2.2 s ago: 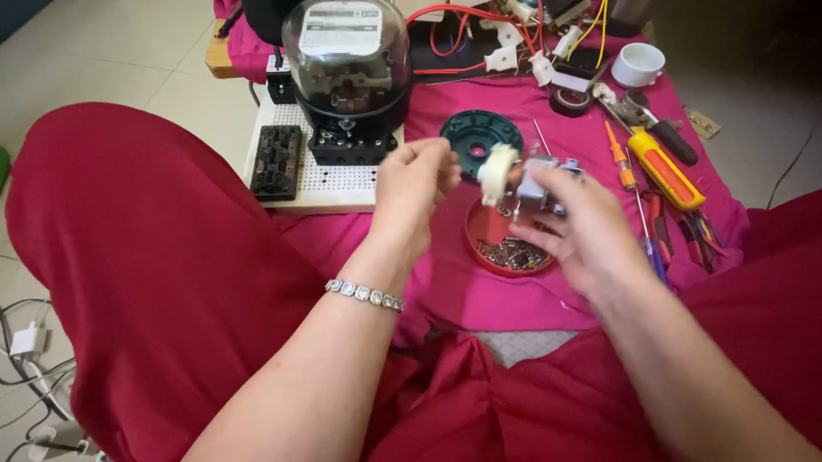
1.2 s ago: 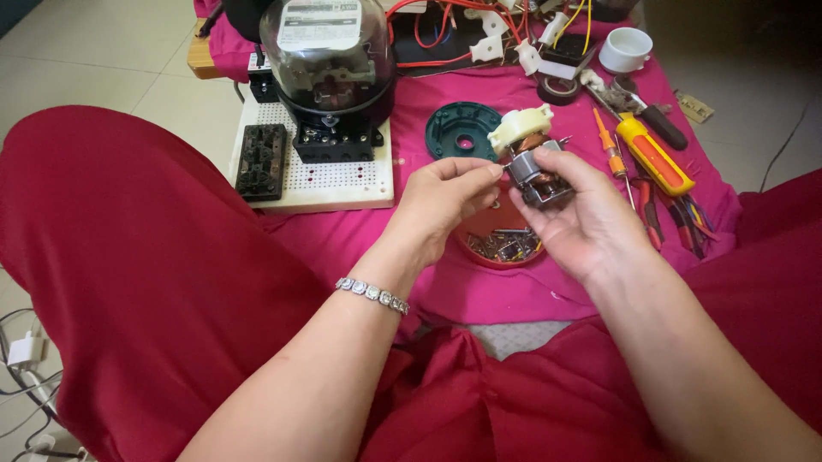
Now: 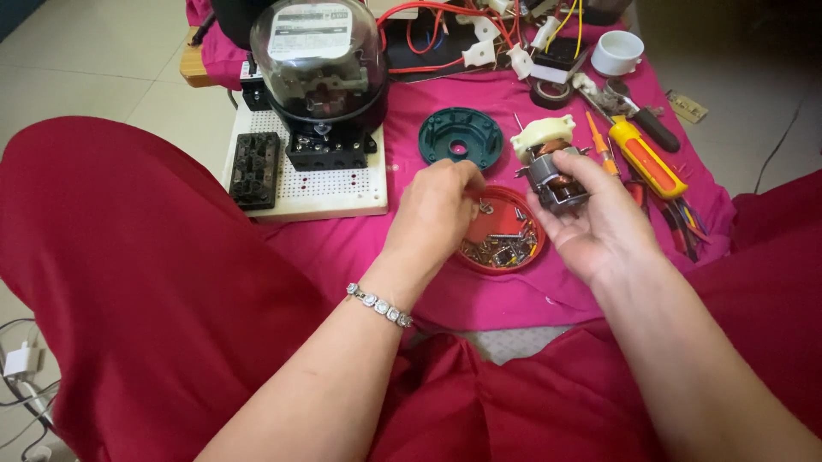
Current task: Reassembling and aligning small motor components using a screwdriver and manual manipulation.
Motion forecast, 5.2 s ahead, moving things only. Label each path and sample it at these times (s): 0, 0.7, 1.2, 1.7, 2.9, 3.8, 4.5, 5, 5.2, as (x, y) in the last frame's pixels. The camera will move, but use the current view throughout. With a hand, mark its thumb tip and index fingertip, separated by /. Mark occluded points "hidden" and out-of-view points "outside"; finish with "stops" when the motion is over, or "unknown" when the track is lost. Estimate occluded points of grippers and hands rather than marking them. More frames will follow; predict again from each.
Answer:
small motor with cream plastic gear housing: (550, 164) (540, 168) (513, 172) (517, 185) (427, 168) (437, 174) stops
long screwdriver with red handle: (519, 122) (519, 122) (519, 122) (519, 122) (519, 122) (578, 248) (571, 262) (569, 271) (568, 274)
left hand: (465, 203)/(480, 191) (472, 204)/(478, 196) (467, 140)/(473, 157) (539, 249)/(525, 130) (392, 123)/(427, 140) (422, 147)/(434, 148) (432, 147)/(437, 151) (440, 149)/(415, 150) (442, 152)/(409, 148)
right hand: (560, 144)/(564, 160) (546, 148)/(554, 161) (501, 173)/(538, 148) (500, 172)/(529, 145) (581, 198)/(597, 194) (593, 288)/(572, 263) (575, 284)/(551, 264) (576, 279)/(533, 266) (567, 290)/(533, 266)

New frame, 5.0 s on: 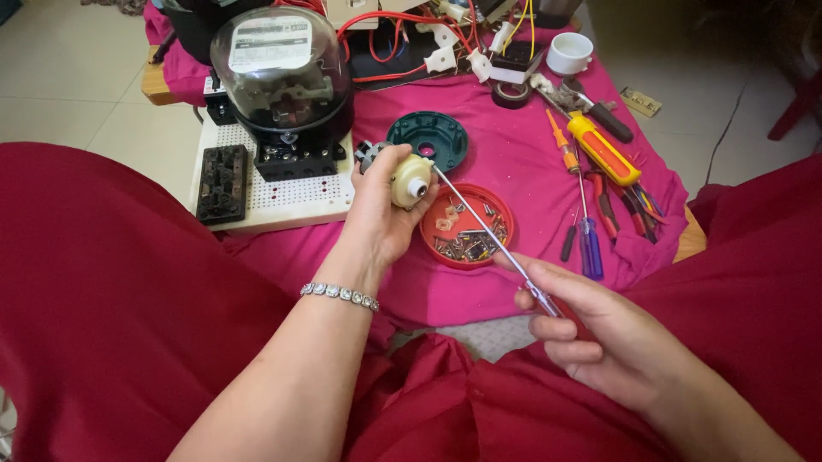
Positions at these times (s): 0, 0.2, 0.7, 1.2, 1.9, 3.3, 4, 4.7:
long screwdriver with red handle: (511, 257) (509, 259) (508, 265) (506, 263) (500, 265) (509, 256) (511, 269) (513, 273)
left hand: (403, 150)/(381, 153) (405, 154)/(376, 152) (401, 152)/(378, 159) (403, 153)/(376, 157) (401, 154)/(359, 150) (420, 147)/(363, 156) (416, 140)/(365, 150) (415, 142)/(364, 152)
right hand: (541, 269)/(500, 260) (533, 280)/(501, 259) (535, 284)/(502, 266) (522, 295)/(502, 278) (521, 280)/(491, 276) (509, 254)/(503, 257) (504, 251)/(495, 258) (497, 254)/(489, 256)

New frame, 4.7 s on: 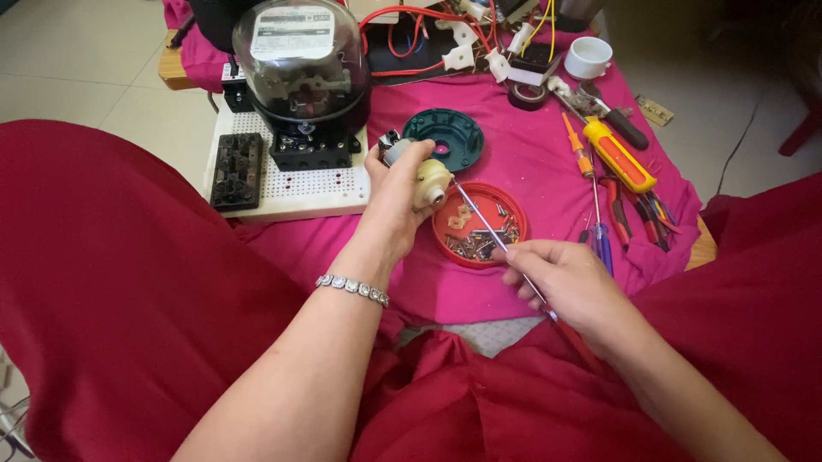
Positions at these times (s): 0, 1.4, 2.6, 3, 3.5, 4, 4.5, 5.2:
small motor with cream plastic gear housing: (419, 172) (415, 174) (407, 165) (408, 167) (407, 169) (407, 167) (407, 168) (421, 156)
long screwdriver with red handle: (524, 273) (521, 267) (577, 196) (567, 163) (570, 168) (568, 170) (573, 176) (575, 180)
left hand: (433, 137)/(379, 146) (425, 134)/(377, 149) (397, 131)/(411, 135) (406, 116)/(393, 145) (403, 119)/(388, 147) (406, 116)/(388, 147) (404, 120)/(389, 149) (413, 108)/(411, 137)
right hand: (508, 253)/(499, 255) (506, 261)/(499, 253) (581, 195)/(567, 187) (542, 165)/(557, 159) (537, 173)/(553, 165) (540, 171)/(554, 166) (551, 170)/(566, 169) (593, 152)/(590, 156)

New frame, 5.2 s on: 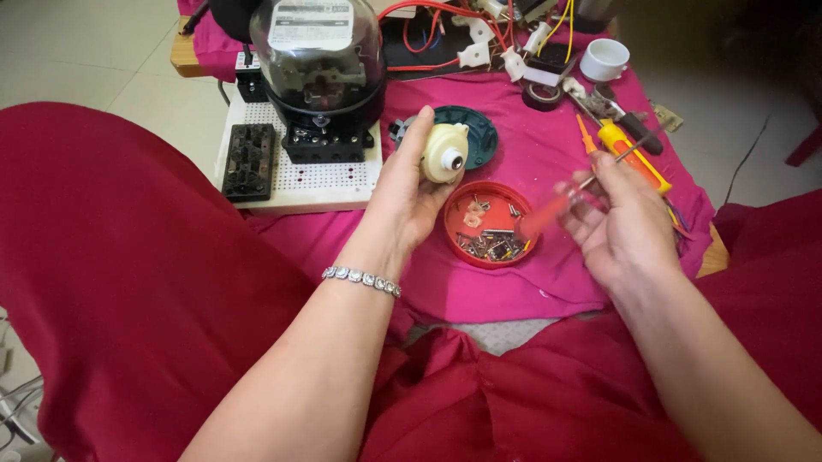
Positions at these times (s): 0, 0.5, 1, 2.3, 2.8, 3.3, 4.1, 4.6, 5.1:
long screwdriver with red handle: (591, 180) (573, 235) (557, 250) (540, 246) (540, 249) (542, 240) (542, 250) (545, 259) (547, 257)
left hand: (433, 99)/(426, 130) (416, 119)/(437, 126) (419, 113)/(437, 124) (423, 122)/(425, 126) (422, 123)/(416, 129) (423, 118)/(416, 122) (431, 125)/(408, 133) (434, 134)/(411, 136) (438, 131)/(420, 135)
right hand: (610, 152)/(607, 156) (565, 243)/(550, 205) (554, 275)/(536, 234) (558, 275)/(533, 239) (558, 269)/(530, 241) (576, 254)/(579, 276) (570, 258)/(529, 240) (564, 279)/(535, 259) (554, 295)/(545, 251)

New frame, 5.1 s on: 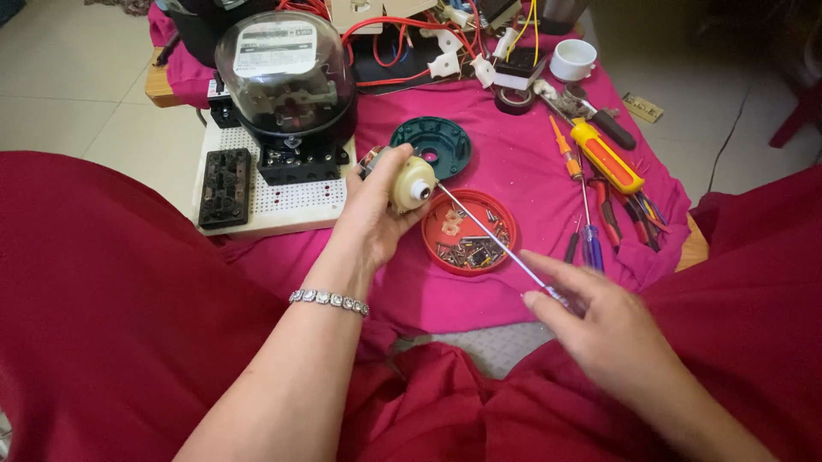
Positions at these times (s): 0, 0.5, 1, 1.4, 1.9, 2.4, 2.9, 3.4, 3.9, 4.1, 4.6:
left hand: (404, 151)/(391, 154) (424, 169)/(387, 153) (421, 169)/(389, 154) (417, 168)/(390, 157) (417, 170)/(390, 157) (419, 173)/(383, 158) (419, 173)/(385, 159) (419, 173)/(386, 159) (422, 174)/(389, 160) stops
right hand: (533, 305)/(523, 260) (544, 314)/(530, 268) (539, 308)/(527, 268) (553, 291)/(522, 279) (535, 312)/(532, 290) (550, 297)/(532, 273) (542, 307)/(534, 282) (544, 304)/(536, 267) (541, 293)/(527, 287) (531, 312)/(523, 287) (531, 310)/(525, 297)

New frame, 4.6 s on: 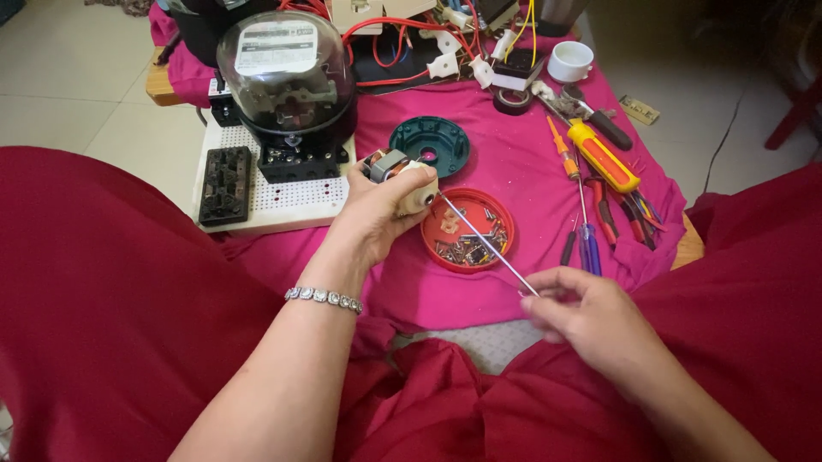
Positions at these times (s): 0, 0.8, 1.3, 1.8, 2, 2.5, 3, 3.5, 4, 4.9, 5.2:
small motor with cream plastic gear housing: (401, 180) (397, 179) (399, 180) (396, 179) (395, 178) (399, 172) (398, 171) (398, 164) (415, 150) (398, 161) (402, 164)
long screwdriver with red handle: (520, 277) (527, 265) (529, 267) (531, 262) (528, 239) (474, 198) (485, 195) (494, 196) (530, 247) (514, 260) (515, 261)
left hand: (425, 174)/(388, 158) (436, 175)/(372, 161) (439, 179)/(371, 162) (438, 177)/(369, 160) (437, 177)/(368, 161) (438, 166)/(371, 153) (431, 145)/(364, 155) (403, 128)/(369, 156) (392, 137)/(408, 134) (371, 129)/(392, 134) (377, 139)/(394, 138)
right hand: (528, 308)/(522, 295) (532, 269)/(519, 276) (529, 263)/(519, 267) (532, 259)/(526, 265) (501, 234)/(497, 242) (442, 185)/(451, 197) (455, 212)/(461, 212) (490, 206)/(490, 185) (534, 268)/(523, 249) (539, 301)/(522, 263) (543, 297)/(522, 265)

